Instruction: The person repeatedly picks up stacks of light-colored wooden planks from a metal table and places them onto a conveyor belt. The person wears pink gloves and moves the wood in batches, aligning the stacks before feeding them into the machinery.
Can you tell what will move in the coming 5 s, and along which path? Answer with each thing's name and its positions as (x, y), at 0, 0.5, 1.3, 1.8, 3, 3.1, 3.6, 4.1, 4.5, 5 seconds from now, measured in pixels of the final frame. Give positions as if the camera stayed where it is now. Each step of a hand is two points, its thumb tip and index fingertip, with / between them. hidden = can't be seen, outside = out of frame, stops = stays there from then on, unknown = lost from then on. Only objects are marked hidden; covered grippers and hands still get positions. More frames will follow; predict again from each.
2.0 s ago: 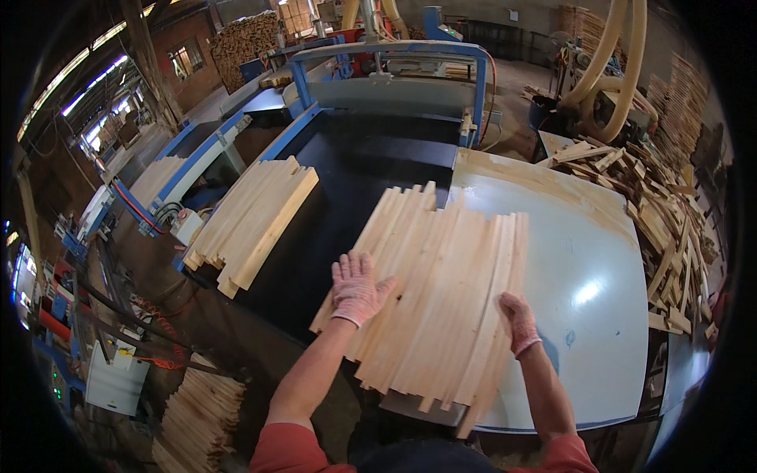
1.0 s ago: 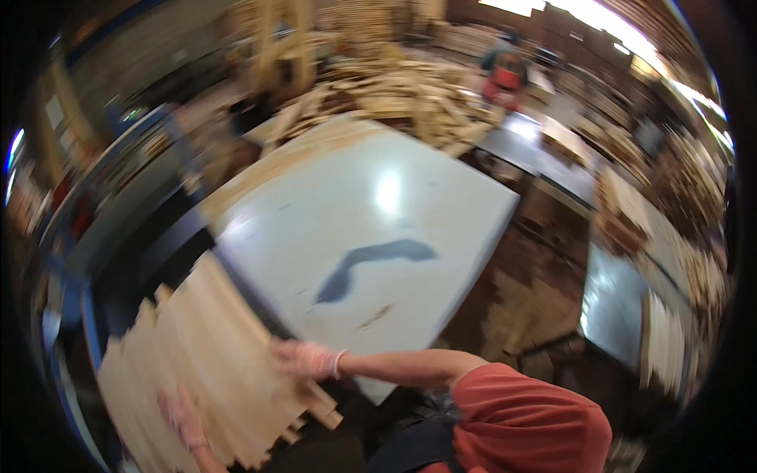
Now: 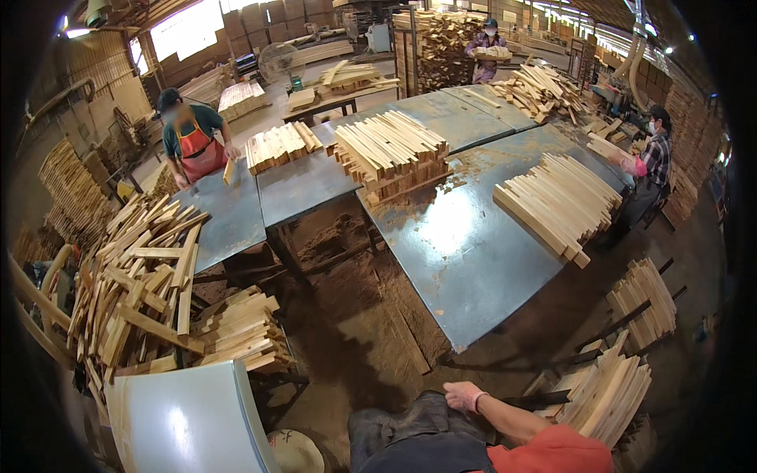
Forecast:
batch of knotty wooden planks: (282, 145) (282, 145) (282, 145) (281, 146) (281, 168) (283, 175) (289, 210) (295, 230) (295, 233) (301, 241)
single narrow wooden plank: hidden hidden hidden hidden hidden hidden (329, 194) (335, 195) (356, 151) hidden
left hand: (350, 447)/(353, 454) (306, 353)/(314, 361) (277, 220)/(282, 227) (258, 186)/(246, 193) (262, 202)/(249, 200) (264, 213)/(250, 211) (264, 259)/(246, 249) (261, 266)/(242, 254) (260, 267)/(242, 255) (250, 249)/(246, 246)
right hand: (446, 386)/(449, 390) (415, 324)/(417, 325) (303, 186)/(312, 186) (321, 148)/(333, 148) (315, 161)/(325, 167) (319, 167)/(329, 174) (328, 201)/(337, 208) (337, 205)/(344, 209) (364, 168)/(367, 161) (337, 193)/(344, 185)

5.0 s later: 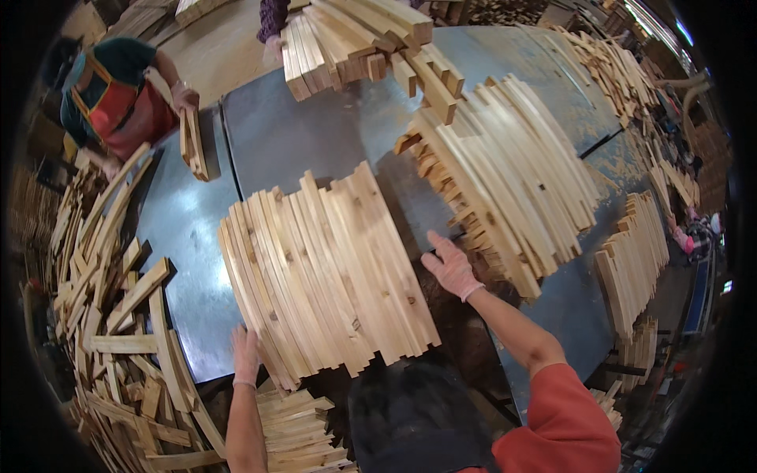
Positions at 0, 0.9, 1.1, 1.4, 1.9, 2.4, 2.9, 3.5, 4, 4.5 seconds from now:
batch of knotty wooden planks: (328, 278) (359, 345) (358, 372) (340, 434) outside outside outside outside hidden hidden
left hand: (260, 338)/(250, 328) (304, 390)/(303, 380) (323, 433)/(320, 422) outside outside outside unknown
right hand: (425, 258)/(433, 233) (436, 313)/(430, 307) (434, 328)/(420, 318) (400, 370)/(378, 356) outside outside outside outside unknown

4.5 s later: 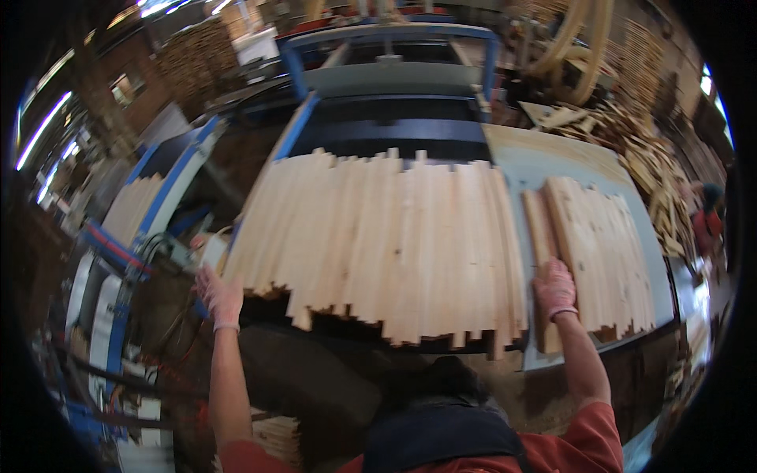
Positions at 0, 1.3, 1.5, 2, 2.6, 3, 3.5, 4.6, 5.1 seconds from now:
batch of knotty wooden planks: (597, 258) (597, 258) (597, 258) (597, 258) (593, 259) (587, 263) (588, 261) (357, 248) (328, 234)
reddish wooden plank: (543, 263) (553, 252) (557, 245) (560, 254) hidden hidden hidden hidden hidden
left hand: (234, 280)/(203, 264) (340, 351)/(342, 333) (384, 357)/(386, 338) (449, 350)/(455, 333) (545, 308)/(527, 275) (557, 294)/(538, 265) (570, 284)/(543, 258) (299, 262)/(280, 236) (247, 237)/(234, 227)
right hand: (538, 280)/(550, 261) (558, 276)/(568, 251) (562, 270)/(572, 251) (563, 279)/(580, 257) (629, 255)/(639, 253) (631, 244)/(630, 253) (630, 240)/(629, 259) (419, 244)/(430, 255) (352, 247)/(365, 245)

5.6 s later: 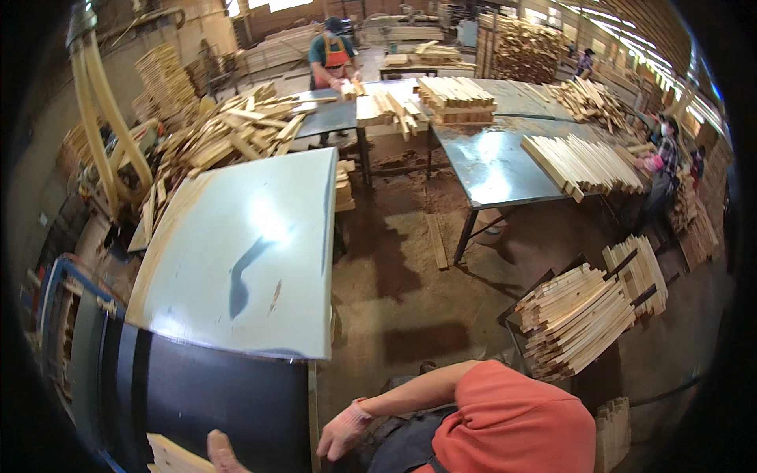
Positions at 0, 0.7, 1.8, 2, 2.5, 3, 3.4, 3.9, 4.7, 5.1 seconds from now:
left hand: (220, 447)/(217, 435) (380, 367)/(374, 376) (376, 226)/(378, 234) (355, 238)/(357, 244) (362, 158)/(362, 160) (372, 116)/(365, 120) (383, 116)/(368, 116) (392, 109)/(380, 105) (347, 118)/(343, 120) (349, 115)/(347, 118)
right hand: (335, 456)/(341, 448) (478, 307)/(485, 309) (432, 197)/(433, 200) (419, 156)/(419, 160) (412, 121)/(418, 127) (401, 114)/(404, 117) (418, 122)/(430, 121) (414, 120)/(418, 123) (404, 114)/(411, 111) (410, 108)/(411, 111)

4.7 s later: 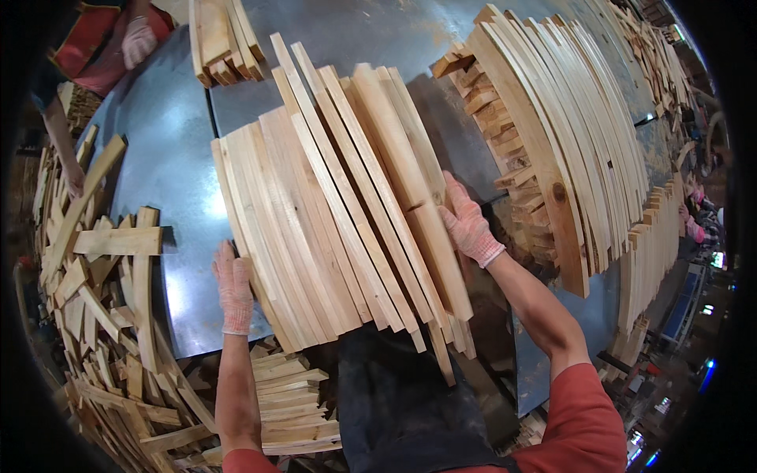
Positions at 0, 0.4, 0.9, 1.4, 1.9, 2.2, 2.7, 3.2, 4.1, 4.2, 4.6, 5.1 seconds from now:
batch of mixed-length wooden planks: (341, 219) (344, 213) (367, 259) (385, 305) (354, 439) outside outside outside outside outside outside outside
left hand: (236, 258)/(225, 241) (237, 253)/(230, 231) (280, 309)/(275, 286) (319, 362)/(315, 335) outside/(316, 451) outside outside outside outside outside outside outside
right hand: (430, 215)/(445, 171) (447, 167)/(438, 154) (465, 228)/(467, 202) (477, 257)/(457, 248) (451, 308)/(424, 306) (349, 423)/(336, 418) outside outside outside outside outside outside

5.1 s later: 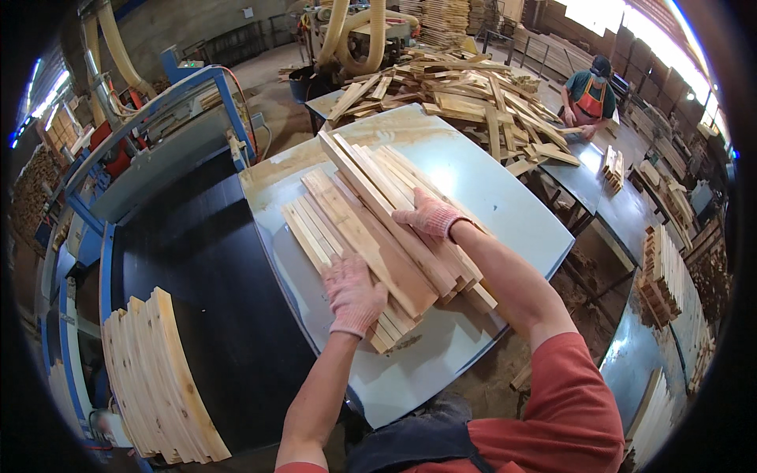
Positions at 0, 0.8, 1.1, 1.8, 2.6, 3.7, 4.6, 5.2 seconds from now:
batch of mixed-length wooden planks: (378, 236) (372, 250) (361, 282) (361, 282) (343, 283) (246, 344) stops
small bunch of wide wooden planks: (396, 215) (387, 208) (297, 278) (193, 363) stops
small bunch of long wooden planks: hidden hidden (442, 246) (442, 246) (442, 246) (442, 246) (438, 232) (424, 235)
left hand: (382, 284)/(357, 254) (354, 334)/(346, 303) (265, 401)/(256, 376) (291, 472)/(294, 451) (352, 360)/(313, 333) (228, 395)/(200, 378) (233, 396)/(205, 378) (238, 394)/(209, 377)
right hand: (395, 217)/(419, 193) (386, 219)/(400, 172) (288, 297)/(307, 238) (210, 383)/(217, 345) (422, 306)/(428, 290) (322, 338)/(334, 302) (440, 269)/(466, 239) (432, 272)/(443, 253)

